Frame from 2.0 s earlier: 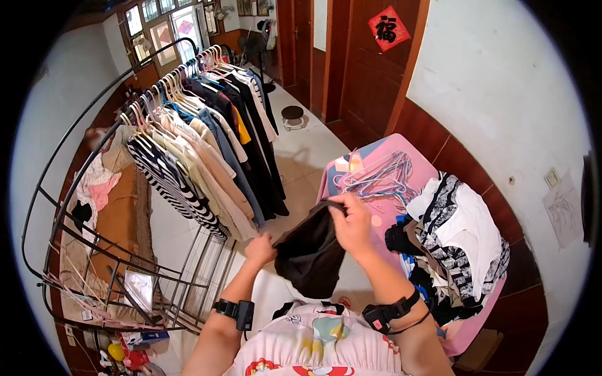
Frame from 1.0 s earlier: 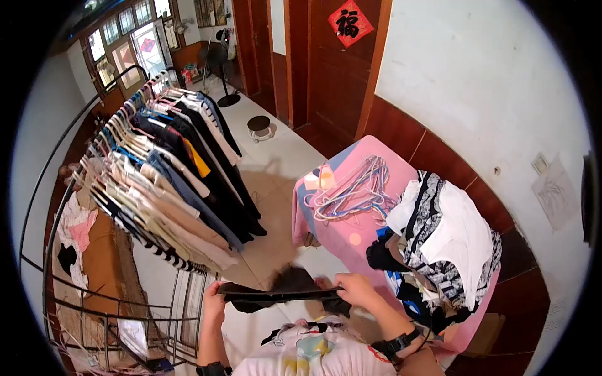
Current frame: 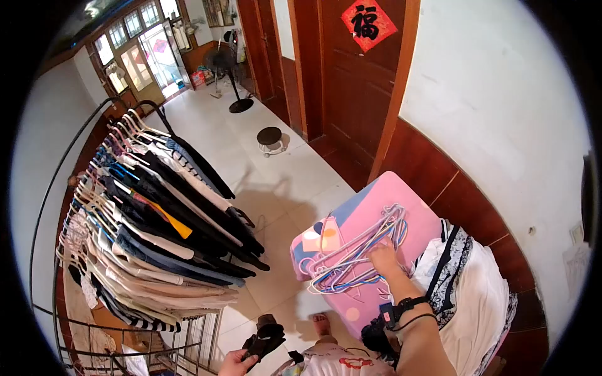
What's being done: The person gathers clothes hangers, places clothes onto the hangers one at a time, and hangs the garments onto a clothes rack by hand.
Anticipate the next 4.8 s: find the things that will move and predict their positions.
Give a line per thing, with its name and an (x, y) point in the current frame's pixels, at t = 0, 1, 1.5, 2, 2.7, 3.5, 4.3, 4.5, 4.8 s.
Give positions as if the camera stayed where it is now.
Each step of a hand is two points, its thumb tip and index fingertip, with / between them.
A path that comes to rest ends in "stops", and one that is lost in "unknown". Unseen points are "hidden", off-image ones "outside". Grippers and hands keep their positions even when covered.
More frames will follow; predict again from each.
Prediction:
dark brown top: (263, 340) outside outside outside outside outside outside outside outside
left hand: (252, 357)/(252, 349) outside outside outside outside outside outside outside outside
right hand: (371, 254)/(371, 254) outside outside outside (299, 375)/(303, 368) outside outside outside outside

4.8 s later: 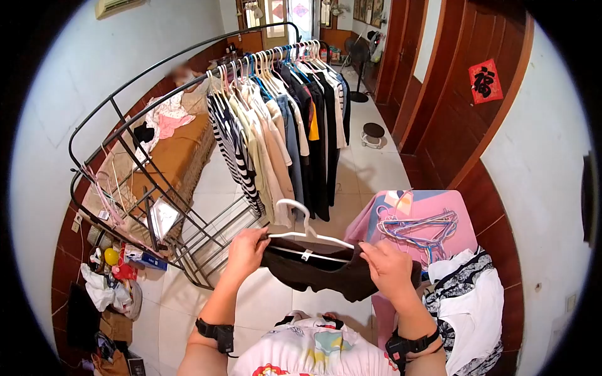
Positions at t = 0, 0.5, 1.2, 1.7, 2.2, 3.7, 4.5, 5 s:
dark brown top: (315, 273) (321, 269) (310, 286) (289, 280) (270, 261) (232, 182) (236, 166) (236, 167)
white plastic hanger: (309, 242) (321, 234) (290, 255) (287, 258) (243, 233) (200, 121) (209, 102) (220, 101)
left hand: (268, 236)/(268, 228) (282, 228)/(280, 217) (257, 255)/(255, 251) (260, 263)/(256, 256) (210, 241)/(208, 237) (195, 123)/(195, 116) (208, 105)/(205, 97) (230, 187)/(231, 183)
right hand: (364, 254)/(365, 246) (378, 239)/(379, 229) (379, 252)/(380, 235) (345, 256)/(347, 247) (303, 250)/(305, 246) (241, 156)/(239, 154) (229, 130)/(233, 125) (267, 176)/(272, 169)

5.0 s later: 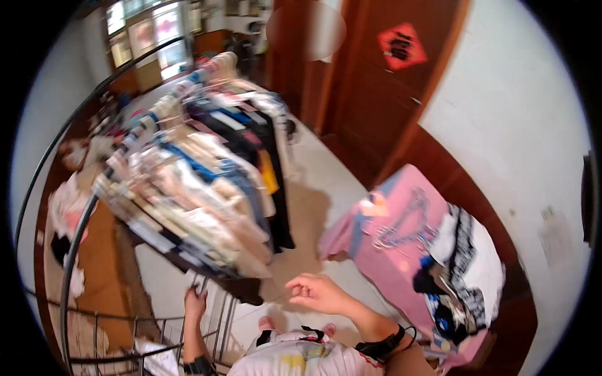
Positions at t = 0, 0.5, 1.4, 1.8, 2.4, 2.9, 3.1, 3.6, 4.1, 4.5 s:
white shirt: (480, 263) (480, 263) (492, 251) (492, 255) (504, 252) (496, 269) (492, 273) (477, 278) (472, 270) (474, 267)
left hand: (208, 299)/(203, 294) (357, 299)/(353, 297) (417, 265)/(415, 262) (427, 277)/(426, 273) (472, 302)/(481, 287) (449, 315)/(461, 302) (444, 319)/(448, 313) (428, 327)/(425, 326) (441, 318)/(436, 319) (449, 315)/(445, 315)
right hand: (292, 299)/(288, 286) (420, 308)/(420, 300) (486, 294)/(495, 292) (489, 297)/(494, 297) (472, 290)/(473, 283) (450, 321)/(448, 316) (450, 320)/(447, 315) (479, 272)/(483, 267) (481, 249)/(483, 246) (481, 251)/(484, 250)

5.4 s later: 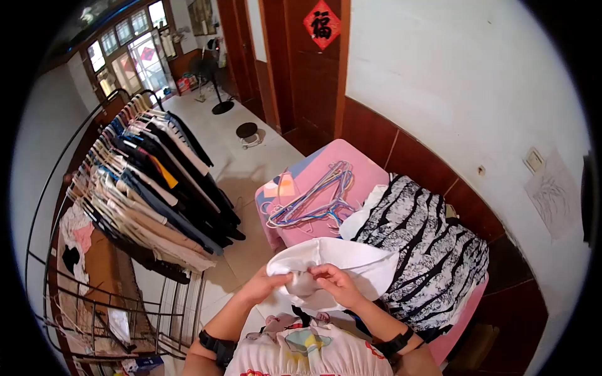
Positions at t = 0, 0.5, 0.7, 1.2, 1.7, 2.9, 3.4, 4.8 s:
white shirt: (329, 268) (273, 280) (272, 260) (261, 279) (250, 298) (241, 277) (221, 273) (211, 261)
left hand: (290, 274)/(294, 263) (280, 338)/(295, 332) (262, 332)/(287, 321) (220, 276)/(226, 261) (225, 287)/(237, 268) (222, 289)/(215, 276) (208, 291)/(204, 282) (204, 264)/(207, 264)

